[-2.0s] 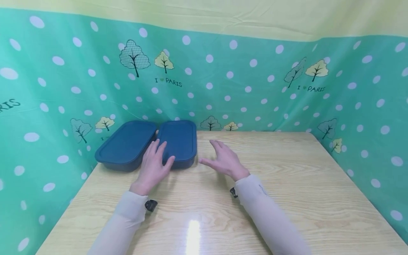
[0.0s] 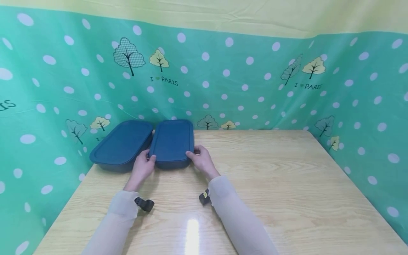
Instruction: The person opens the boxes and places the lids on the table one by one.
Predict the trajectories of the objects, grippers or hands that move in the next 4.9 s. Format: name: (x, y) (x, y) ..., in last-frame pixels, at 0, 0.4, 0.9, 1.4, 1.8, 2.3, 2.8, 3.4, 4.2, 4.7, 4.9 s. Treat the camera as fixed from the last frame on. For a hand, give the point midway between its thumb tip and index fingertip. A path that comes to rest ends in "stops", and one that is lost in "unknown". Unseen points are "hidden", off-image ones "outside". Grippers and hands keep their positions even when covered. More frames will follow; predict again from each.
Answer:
dark blue rectangular box: (172, 165) (173, 164) (174, 164) (175, 165) (177, 165) (179, 166) (181, 166) (185, 168) (190, 168) stops
dark blue box lid: (172, 140) (172, 140) (174, 140) (176, 140) (178, 141) (179, 141) (181, 141) (184, 142) (190, 142) stops
left hand: (147, 153) (147, 153) (149, 154) (152, 153) (153, 154) (155, 154) (157, 154) (161, 155) (167, 155) stops
right hand: (187, 150) (187, 150) (189, 150) (191, 151) (193, 151) (195, 150) (197, 151) (201, 151) (207, 151) stops

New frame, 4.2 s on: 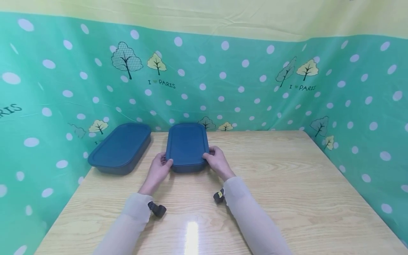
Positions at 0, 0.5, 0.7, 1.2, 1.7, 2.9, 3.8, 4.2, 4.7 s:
dark blue rectangular box: (188, 169) (190, 169) (191, 169) (195, 169) (197, 169) (204, 169) (209, 169) (212, 169) (215, 169)
dark blue box lid: (187, 144) (189, 143) (190, 144) (194, 144) (197, 144) (204, 144) (208, 144) (211, 144) (213, 144)
left hand: (165, 156) (167, 156) (168, 156) (172, 156) (175, 156) (183, 157) (188, 156) (191, 156) (193, 156)
right hand: (204, 152) (206, 152) (206, 153) (210, 153) (213, 153) (220, 154) (225, 154) (228, 153) (231, 153)

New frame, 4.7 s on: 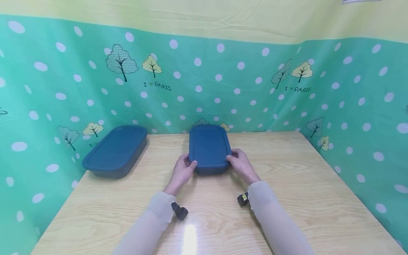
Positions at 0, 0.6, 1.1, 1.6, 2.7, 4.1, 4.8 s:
dark blue rectangular box: (211, 171) (214, 171) (216, 170) (219, 170) stops
dark blue box lid: (210, 146) (212, 146) (215, 146) (217, 145) stops
left hand: (189, 158) (192, 158) (195, 158) (197, 158) (200, 157) stops
right hand: (227, 155) (230, 155) (232, 155) (234, 155) (236, 152) (237, 148) (237, 148)

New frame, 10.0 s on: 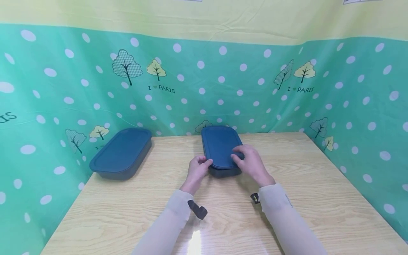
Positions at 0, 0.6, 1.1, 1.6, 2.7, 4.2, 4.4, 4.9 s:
right hand: (231, 153) (221, 164) (220, 169) stops

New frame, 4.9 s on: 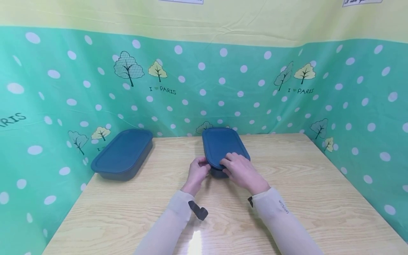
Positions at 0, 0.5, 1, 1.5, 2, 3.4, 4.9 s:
dark blue rectangular box: (219, 174) (219, 173) (219, 173) (219, 172) (219, 170) (217, 161) (223, 155)
dark blue box lid: (225, 147) (225, 147) (226, 147) (227, 146) (226, 144) (227, 140) (237, 133)
right hand: (220, 169) (221, 168) (221, 167) (222, 166) (223, 163) (229, 159) (244, 151)

